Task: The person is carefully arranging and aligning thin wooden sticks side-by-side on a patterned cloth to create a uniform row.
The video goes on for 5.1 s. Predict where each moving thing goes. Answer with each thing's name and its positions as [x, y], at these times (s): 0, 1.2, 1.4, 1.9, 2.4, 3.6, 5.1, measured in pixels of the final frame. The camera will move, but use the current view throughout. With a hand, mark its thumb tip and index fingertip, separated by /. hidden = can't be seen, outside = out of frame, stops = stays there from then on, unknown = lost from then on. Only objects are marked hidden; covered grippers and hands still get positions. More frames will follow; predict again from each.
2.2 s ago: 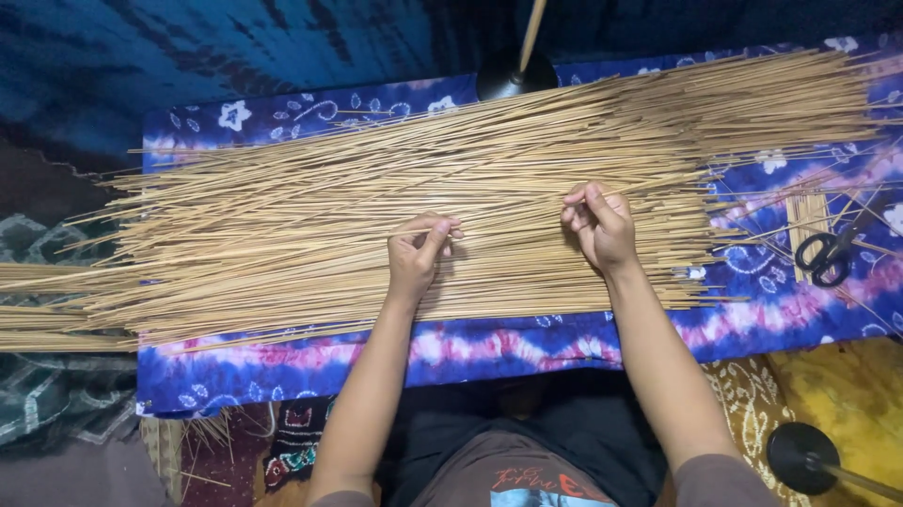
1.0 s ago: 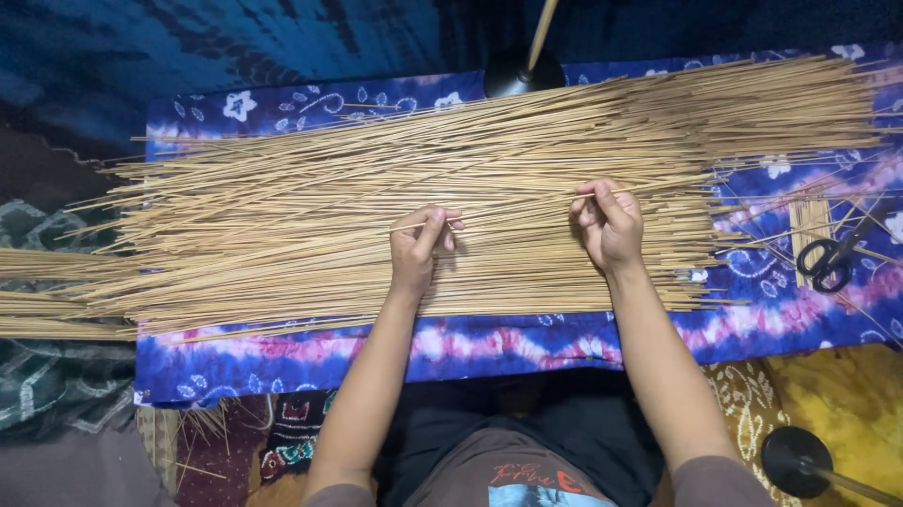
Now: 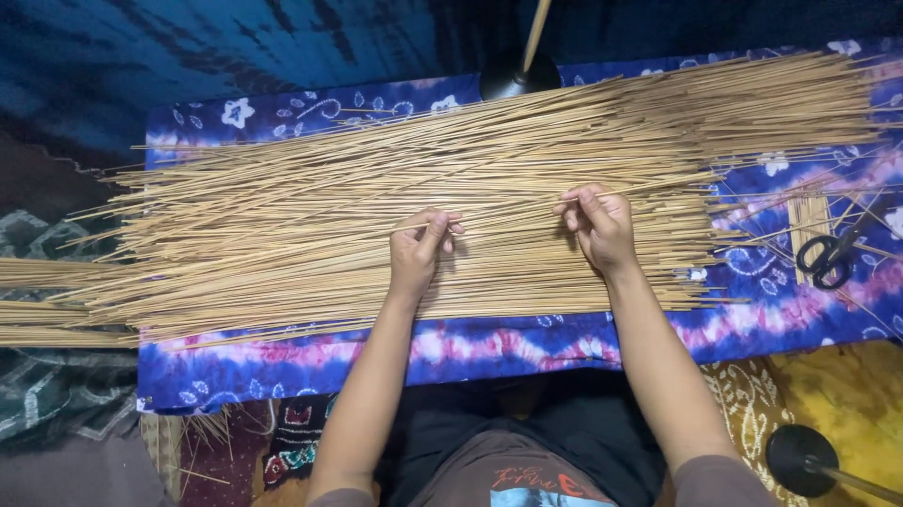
left hand: [444, 214]/[459, 217] [439, 213]/[456, 215] [453, 218]/[466, 219] [448, 219]/[460, 221] [418, 208]/[434, 213] [454, 276]/[460, 275] [459, 301]/[459, 284]
right hand: [586, 189]/[567, 196] [605, 184]/[582, 191] [584, 193]/[568, 203] [587, 193]/[572, 204] [537, 240]/[537, 247] [576, 263]/[571, 259] [563, 303]/[567, 274]

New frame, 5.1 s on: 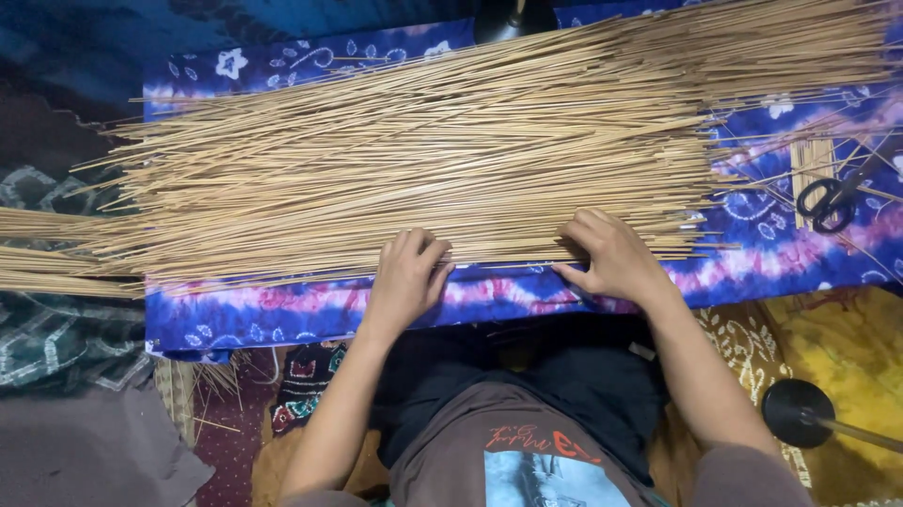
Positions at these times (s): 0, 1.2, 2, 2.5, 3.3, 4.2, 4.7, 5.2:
bunch of thin wooden sticks: hidden hidden [438, 240] [437, 238] [432, 209] [429, 150] hidden hidden
left hand: [449, 269]/[448, 251] [436, 294]/[437, 296] [442, 254]/[443, 240] [439, 247]/[443, 241] [428, 213]/[426, 213] [410, 174]/[389, 139] [442, 244]/[435, 189] [440, 237]/[440, 205]
right hand: [557, 268]/[561, 239] [575, 283]/[578, 279] [564, 248]/[559, 222] [561, 247]/[558, 226] [575, 210]/[574, 199] [540, 155]/[540, 119] [537, 238]/[533, 192] [533, 235]/[529, 207]

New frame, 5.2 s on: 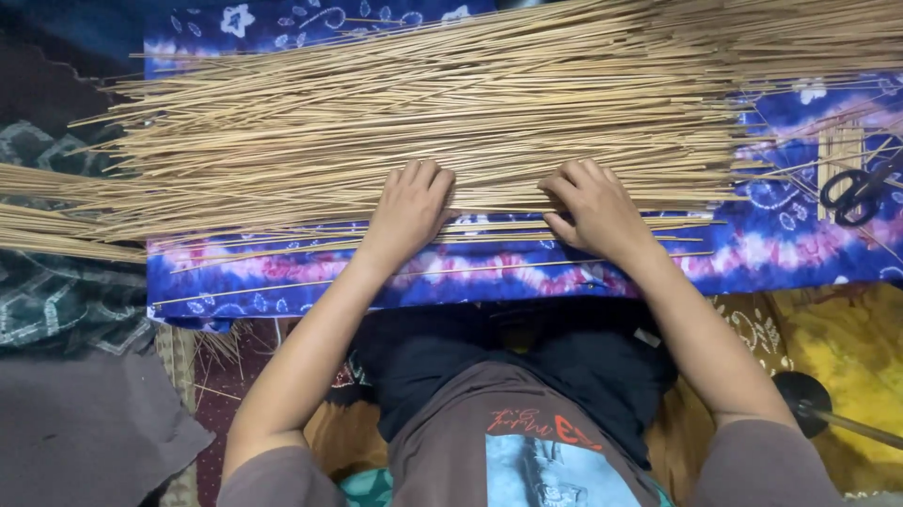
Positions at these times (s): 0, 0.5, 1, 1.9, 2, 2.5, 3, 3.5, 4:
bunch of thin wooden sticks: [444, 190] [442, 191] [444, 187] [437, 117] [435, 96] [432, 82] hidden hidden hidden
small bunch of thin wooden sticks: hidden hidden hidden [432, 220] [432, 220] [432, 220] [448, 217] [453, 224] [456, 224]
left hand: [449, 215]/[451, 180] [450, 204]/[453, 194] [456, 199]/[457, 195] [387, 123]/[385, 114] [398, 115]/[382, 98] [416, 107]/[392, 69] [453, 220]/[453, 207] [461, 230]/[461, 221] [460, 233]/[466, 219]
right hand: [548, 219]/[545, 188] [545, 214]/[535, 182] [543, 215]/[548, 187] [581, 129]/[578, 97] [572, 109]/[572, 78] [558, 95]/[547, 48] [535, 227]/[536, 207] [542, 234]/[539, 216] [539, 238]/[539, 220]

